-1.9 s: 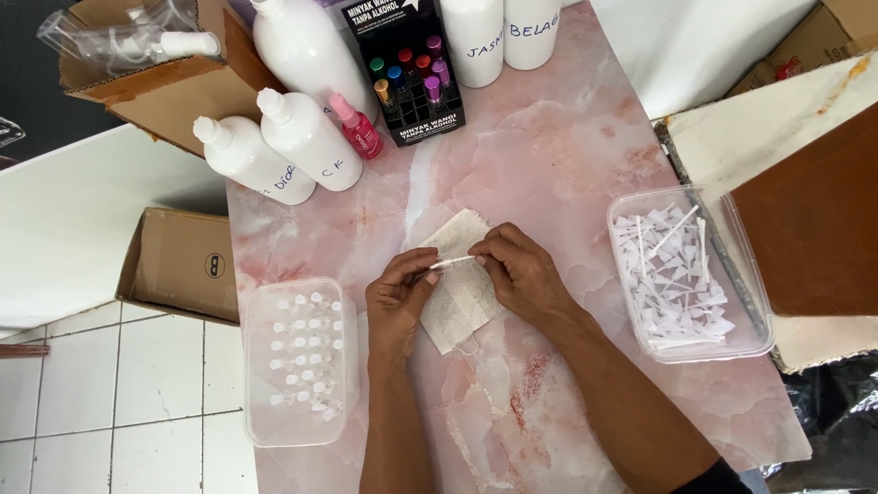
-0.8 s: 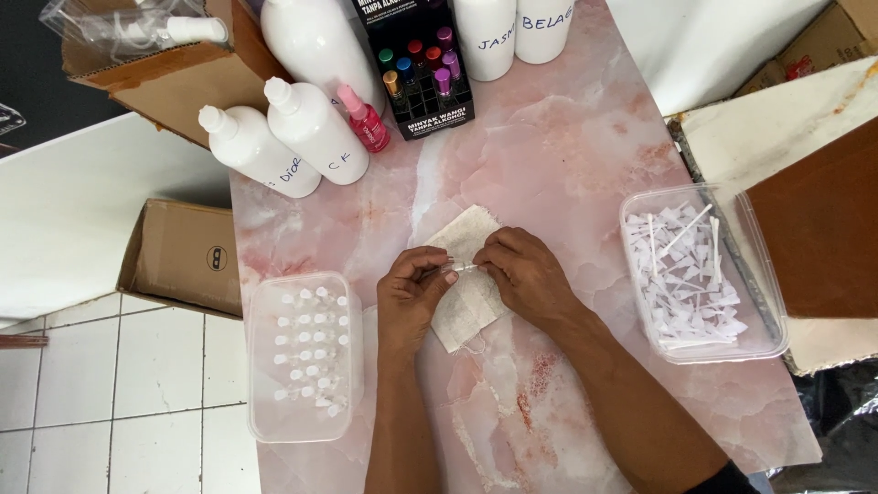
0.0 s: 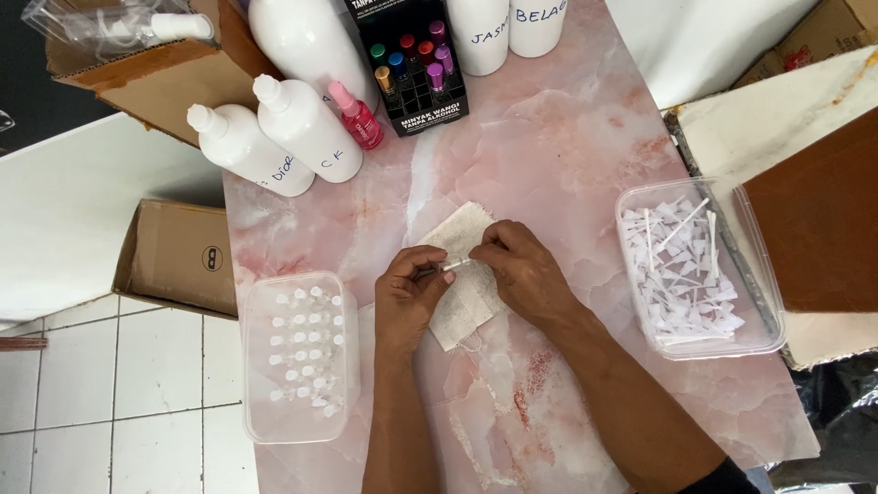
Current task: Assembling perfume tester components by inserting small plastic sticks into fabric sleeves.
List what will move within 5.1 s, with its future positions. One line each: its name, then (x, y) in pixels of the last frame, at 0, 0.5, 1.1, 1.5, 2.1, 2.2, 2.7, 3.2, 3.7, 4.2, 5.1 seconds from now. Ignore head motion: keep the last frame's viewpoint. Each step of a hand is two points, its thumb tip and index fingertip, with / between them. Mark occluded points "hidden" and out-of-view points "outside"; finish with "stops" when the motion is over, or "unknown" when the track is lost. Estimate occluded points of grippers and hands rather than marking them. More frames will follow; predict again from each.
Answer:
small clear glass vial: (440, 269) (442, 266) (441, 261) (439, 262) (426, 265) (428, 261) (443, 266) (445, 267) (434, 261) (427, 257) (422, 267)
left hand: (455, 273)/(446, 256) (454, 272)/(445, 260) (449, 267)/(444, 255) (447, 265)/(442, 255) (441, 266)/(432, 258) (441, 267)/(433, 258) (440, 264)/(436, 254) (445, 266)/(440, 258) (442, 268)/(434, 258) (436, 266)/(425, 247) (440, 272)/(433, 254)
right hand: (486, 248)/(475, 259) (479, 253)/(470, 259) (474, 257)/(471, 262) (475, 257)/(465, 260) (471, 257)/(461, 259) (471, 256)/(463, 257) (473, 253)/(468, 258) stops

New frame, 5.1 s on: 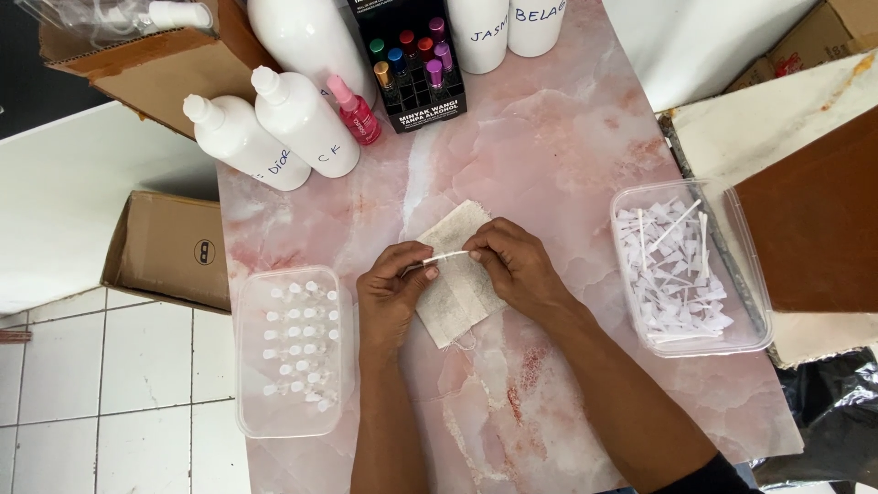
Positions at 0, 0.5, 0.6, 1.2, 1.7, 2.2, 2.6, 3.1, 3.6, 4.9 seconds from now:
left hand: (438, 268)/(431, 251) (439, 267)/(437, 253) (439, 266)/(437, 252) (434, 266)/(432, 253) (430, 260)/(433, 254) (427, 260)/(430, 251) (434, 266)/(427, 250) (427, 251)/(428, 247) (441, 266)/(445, 251) (420, 259)/(431, 248)
right hand: (475, 246)/(464, 252) (480, 247)/(466, 257) (477, 252)/(467, 260) (471, 253)/(462, 259) (471, 251)/(462, 258) (471, 252)/(461, 260) (476, 248)/(464, 252) (460, 260)/(451, 271) (472, 252)/(460, 259) (475, 251)/(462, 254)

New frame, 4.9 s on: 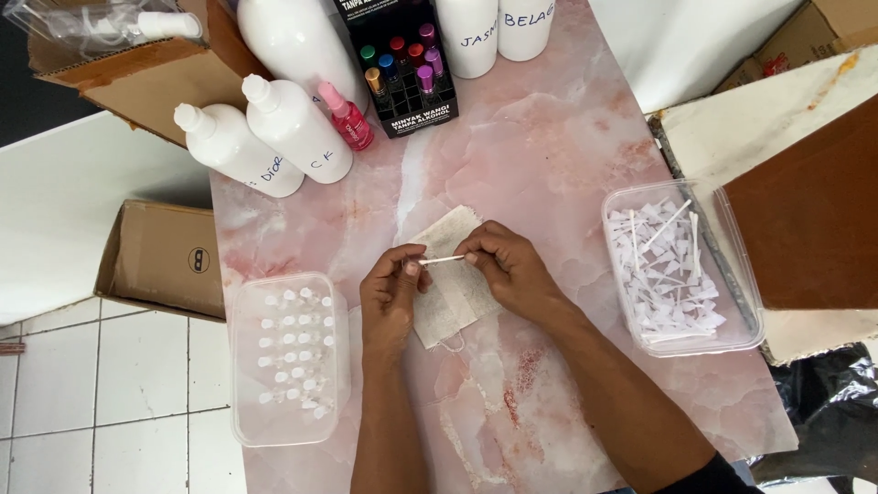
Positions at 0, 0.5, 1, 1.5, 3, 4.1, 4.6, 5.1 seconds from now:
white cotton swab: (443, 259) (438, 263) (442, 261) (440, 259) (449, 249) (445, 260) (464, 230) (492, 226)
left hand: (414, 262)/(424, 251) (403, 255)/(429, 248) (406, 260)/(423, 253) (427, 267)/(428, 251) (416, 260)/(411, 246) (447, 269)/(437, 258) (414, 257)/(415, 237) (453, 269)/(440, 260)
right hand: (469, 253)/(455, 257) (462, 261)/(448, 264) (466, 255)/(453, 261) (465, 256)/(453, 261) (479, 249)/(466, 251) (472, 254)/(462, 262) (492, 234)/(477, 235) (516, 239)/(511, 234)

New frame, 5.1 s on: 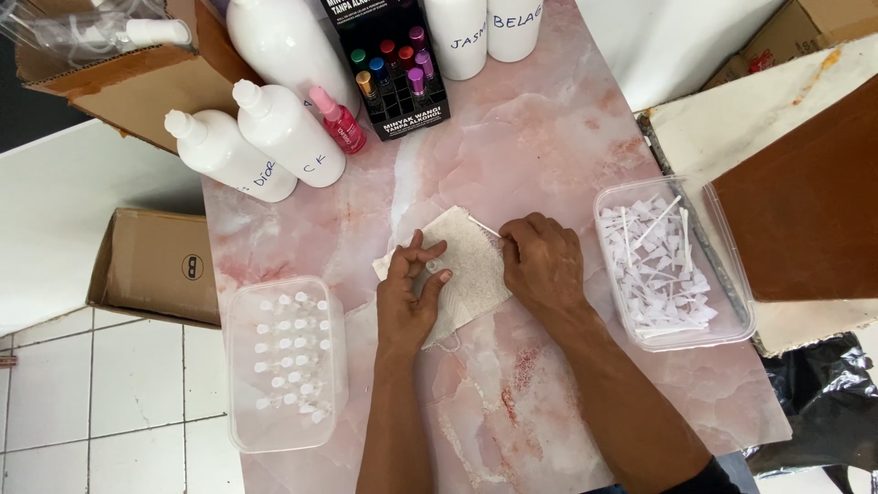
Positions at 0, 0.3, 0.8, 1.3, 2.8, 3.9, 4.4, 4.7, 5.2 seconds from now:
small white plastic cap: hidden hidden hidden hidden hidden hidden (657, 292) (560, 271) (437, 245)
left hand: (447, 271)/(434, 263) (458, 277)/(441, 268) (459, 283)/(440, 259) (445, 273)/(413, 246) (539, 369)/(541, 364) (635, 287)/(642, 270) (658, 306)/(668, 263) (550, 288)/(535, 252) (441, 254)/(421, 239)
right hand: (510, 240)/(505, 235) (508, 246)/(504, 241) (505, 237)/(506, 250) (501, 230)/(510, 250) (541, 366)/(532, 361) (660, 282)/(630, 259) (670, 288)/(667, 290) (548, 268)/(553, 260) (434, 257)/(427, 261)

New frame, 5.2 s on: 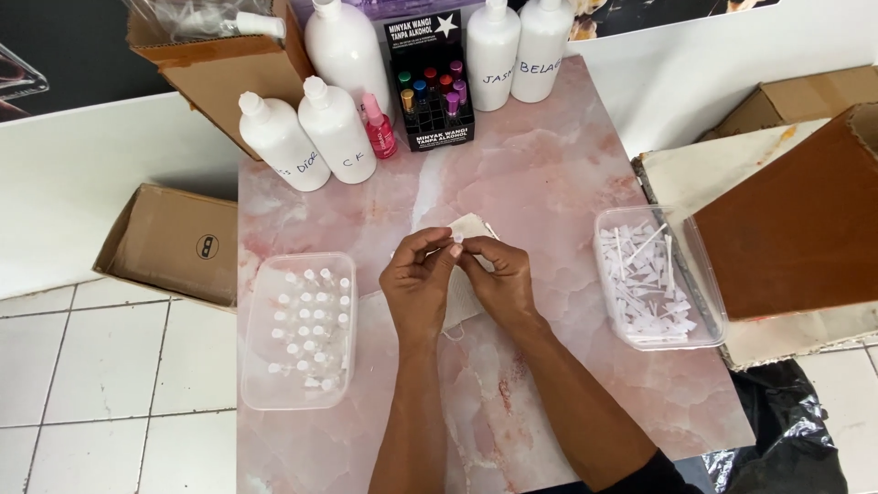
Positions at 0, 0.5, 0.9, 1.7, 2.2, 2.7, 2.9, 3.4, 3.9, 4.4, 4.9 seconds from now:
small clear glass vial: (451, 246) (449, 245) (451, 246) (449, 264) hidden hidden hidden hidden hidden hidden hidden
small white plastic cap: (457, 239) (455, 239) (454, 239) (455, 257) hidden hidden hidden hidden hidden hidden hidden
left hand: (460, 247)/(444, 230) (456, 244)/(451, 236) (459, 249)/(443, 229) (462, 269)/(450, 261) (455, 265)/(448, 253) stops
right hand: (451, 251)/(446, 252) (476, 234)/(463, 225) (462, 244)/(456, 233) (453, 254)/(446, 245) (452, 256)/(442, 248) stops

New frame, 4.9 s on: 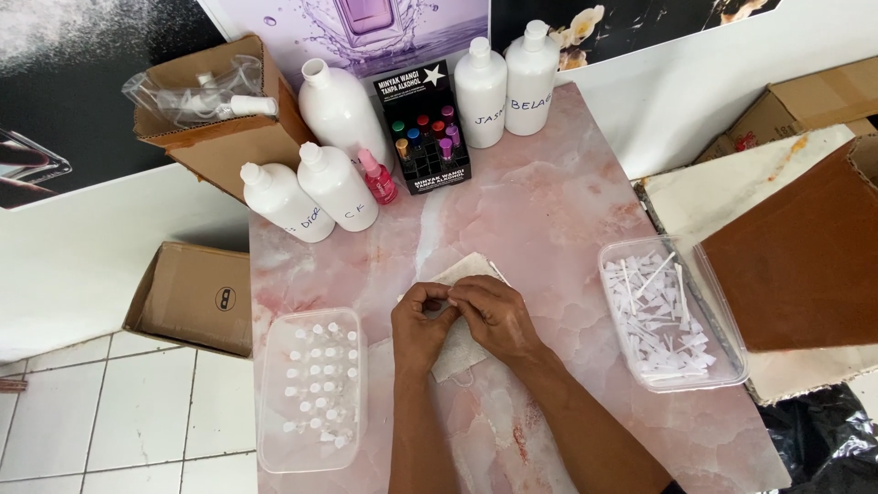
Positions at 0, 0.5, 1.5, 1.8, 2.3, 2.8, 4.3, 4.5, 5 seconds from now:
small clear glass vial: hidden hidden hidden hidden (442, 285) (432, 288) (455, 287) (454, 289) (465, 291)
small white plastic cap: hidden hidden hidden hidden (440, 275) (436, 276) (456, 282) (453, 283) (468, 282)
left hand: (461, 305)/(451, 299) (461, 306)/(453, 297) (461, 306)/(444, 285) (459, 304)/(444, 283) (450, 290)/(435, 264) (449, 289)/(432, 264) (448, 290)/(450, 271) (450, 294)/(447, 272) (479, 382)/(482, 352)
right hand: (454, 296)/(446, 298) (452, 297)/(449, 302) (451, 299)/(449, 300) (458, 294)/(449, 295) (465, 281)/(456, 265) (448, 294)/(444, 279) (454, 292)/(452, 279) (455, 294)/(450, 283) (455, 304)/(463, 287)

